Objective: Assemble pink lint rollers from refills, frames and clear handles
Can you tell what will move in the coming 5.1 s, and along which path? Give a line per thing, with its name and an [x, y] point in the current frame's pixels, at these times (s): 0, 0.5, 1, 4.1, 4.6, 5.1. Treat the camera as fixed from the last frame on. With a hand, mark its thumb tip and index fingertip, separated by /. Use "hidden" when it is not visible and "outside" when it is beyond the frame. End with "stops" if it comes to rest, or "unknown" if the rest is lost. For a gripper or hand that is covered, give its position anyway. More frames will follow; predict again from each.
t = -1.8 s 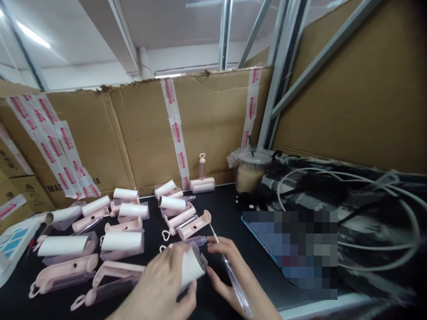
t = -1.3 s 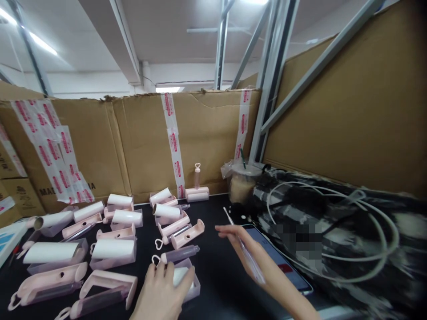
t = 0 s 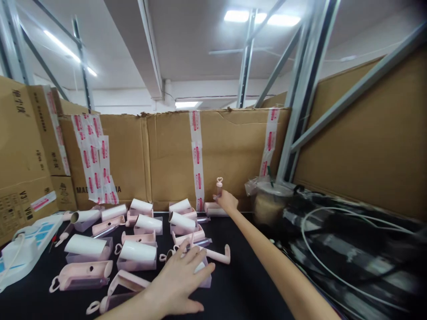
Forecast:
clear-handled screwdriver: [240, 233] [257, 245] [309, 242] hidden hidden [222, 292]
pink roller frame: [213, 255] [222, 257] [229, 260] [211, 246] stops
pink roller frame: [215, 205] [245, 252] [267, 243] [211, 288] [215, 291] [211, 292]
clear handle with heart loop: [219, 189] [244, 220] [313, 218] [243, 309] [227, 312] [240, 304]
white refill roll: [216, 212] [246, 264] [271, 256] [198, 292] stops
clear purple roller cover: [216, 214] [247, 270] [245, 278] [229, 268] stops
left hand: [204, 309]/[216, 267] [243, 279]/[223, 227] [235, 301]/[224, 241] [192, 258]/[192, 252] [200, 254]/[212, 266] [205, 264]/[210, 269]
right hand: [215, 195]/[220, 196] [232, 228]/[243, 235] [271, 218]/[282, 232] unknown

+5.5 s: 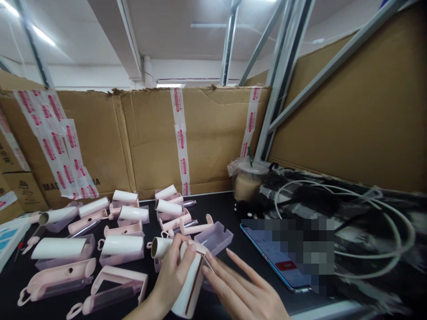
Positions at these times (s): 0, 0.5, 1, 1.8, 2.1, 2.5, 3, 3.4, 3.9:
clear-handled screwdriver: [209, 267] [224, 253] [239, 240] [284, 277] [256, 279] [272, 250] [271, 260] [275, 253] [266, 249]
pink roller frame: [196, 283] [198, 264] [201, 237] [250, 269] [227, 260] stops
clear handle with heart loop: [238, 273] [250, 262] [223, 237] [276, 280] [271, 284] [263, 290] stops
white refill roll: [185, 284] [184, 262] [181, 259] [176, 255] [186, 243] [215, 227] [214, 228] [209, 214] [197, 220]
left hand: [193, 243]/[194, 251] [183, 220]/[183, 227] unknown
right hand: [226, 290]/[207, 272] [209, 256]/[196, 244] [213, 242]/[232, 234] [260, 267]/[287, 279] [240, 264]/[252, 275] [258, 235]/[243, 234] [248, 246]/[236, 247] [249, 235]/[239, 238] [242, 232]/[231, 236]

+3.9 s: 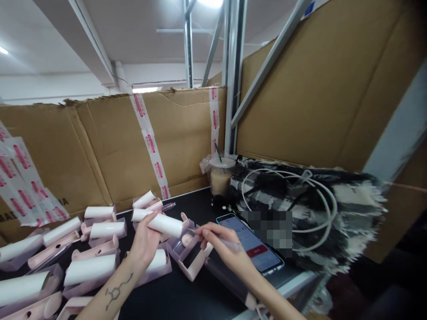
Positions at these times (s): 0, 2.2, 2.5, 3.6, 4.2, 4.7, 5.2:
clear-handled screwdriver: [225, 242] [182, 256] hidden hidden hidden [205, 206] [205, 206]
pink roller frame: [199, 260] [163, 272] [172, 266] [201, 249] [173, 286] stops
clear handle with heart loop: [229, 280] [143, 254] [113, 252] [202, 266] [177, 309] stops
white refill roll: [165, 225] [181, 234] stops
left hand: [158, 212]/[156, 209] [159, 258]/[159, 259] [131, 244]/[129, 258] [203, 276]/[204, 248] [211, 296]/[212, 256] [120, 311]/[125, 275] [115, 286]/[110, 248]
right hand: [204, 229]/[197, 235] [157, 263]/[168, 251] unknown

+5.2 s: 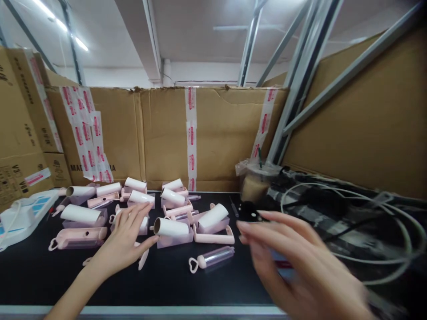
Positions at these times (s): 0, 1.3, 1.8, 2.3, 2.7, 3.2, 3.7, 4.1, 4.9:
pink roller frame: [214, 237] [219, 213] [203, 216] [202, 221] [199, 224] [205, 239] [203, 265] [201, 253] [201, 253]
clear handle with heart loop: [214, 258] [173, 205] [180, 218] [184, 227] [185, 235] [181, 252] [183, 264] [184, 256] [184, 256]
white refill roll: [213, 218] [213, 218] [213, 218] [213, 218] [213, 218] [213, 216] [217, 222] [207, 221] [185, 230]
left hand: [153, 234]/[153, 205] [176, 216]/[174, 208] [179, 230]/[182, 217] [182, 240]/[186, 229] [187, 238]/[190, 250] [190, 240]/[191, 251] [190, 275]/[188, 268] [188, 250]/[182, 212] [183, 237]/[185, 218]
right hand: [253, 246]/[237, 228] [212, 216]/[214, 215] [205, 215]/[197, 208] [200, 220]/[191, 211] [198, 228]/[188, 227] [215, 212]/[208, 203] [219, 223]/[213, 212] [212, 220]/[208, 205] [222, 213]/[226, 215]

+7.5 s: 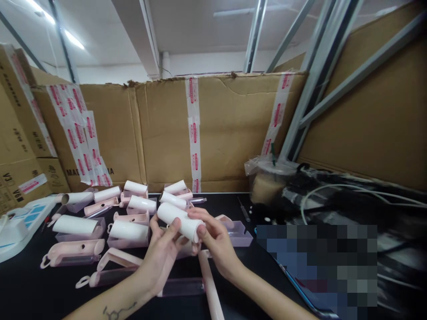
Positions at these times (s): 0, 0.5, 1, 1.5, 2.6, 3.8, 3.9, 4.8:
pink roller frame: [210, 286] [213, 282] [212, 260] [201, 248] [197, 253] [195, 262] [194, 257] [228, 219]
clear handle with heart loop: [181, 287] [198, 284] [194, 266] [190, 265] [200, 265] [199, 272] [201, 268] [238, 192]
white refill roll: [180, 222] [230, 194] [232, 202] [211, 226] [196, 230] [194, 239] [193, 233] [231, 227]
round pink end cap: hidden [207, 176] [205, 187] hidden hidden hidden hidden hidden
left hand: [179, 217]/[167, 205] [197, 291]/[197, 251] [209, 282]/[187, 225] [210, 274]/[187, 229] [184, 226]/[184, 228] [185, 232]/[179, 231] [184, 229]/[176, 229] [200, 265]/[208, 266]
right hand: [200, 224]/[189, 217] [236, 196]/[220, 187] [241, 202]/[227, 196] [217, 217]/[207, 218] [214, 220]/[212, 235] [228, 220]/[214, 230] [242, 227]/[211, 211] [230, 212]/[228, 212]

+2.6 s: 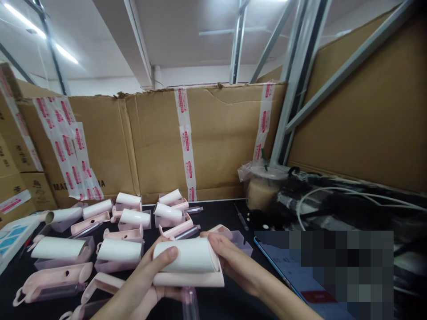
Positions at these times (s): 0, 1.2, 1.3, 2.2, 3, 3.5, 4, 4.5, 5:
pink roller frame: [200, 242] [200, 242] [200, 242] [200, 242] [200, 242] [200, 242] [200, 242] [207, 248] [200, 228]
pink roller frame: [190, 278] [188, 290] [187, 285] [224, 232] [226, 240] [227, 194] [208, 195] [211, 195] [211, 195]
clear handle with heart loop: [190, 303] [186, 318] [187, 314] [231, 204] [229, 214] [238, 172] [210, 179] stops
white refill roll: [185, 256] [182, 268] [180, 262] [227, 243] [225, 250] [226, 204] [208, 202] [213, 202] [213, 202]
clear purple roller cover: [240, 243] [240, 243] [240, 243] [240, 243] [226, 257] [226, 208] [208, 205] [213, 206] [213, 206]
left hand: [177, 244]/[178, 246] [177, 251]/[172, 250] [176, 249]/[169, 248] [196, 290]/[206, 290] [199, 295]/[203, 293] [201, 309]/[206, 303] outside outside [163, 236]/[162, 219]
right hand: [209, 235]/[208, 252] [222, 236]/[210, 246] [237, 243]/[205, 225] [226, 224]/[224, 223] [223, 235]/[226, 234] [223, 191]/[228, 193] [206, 190]/[209, 183] [219, 252]/[213, 238] [203, 234]/[200, 224]

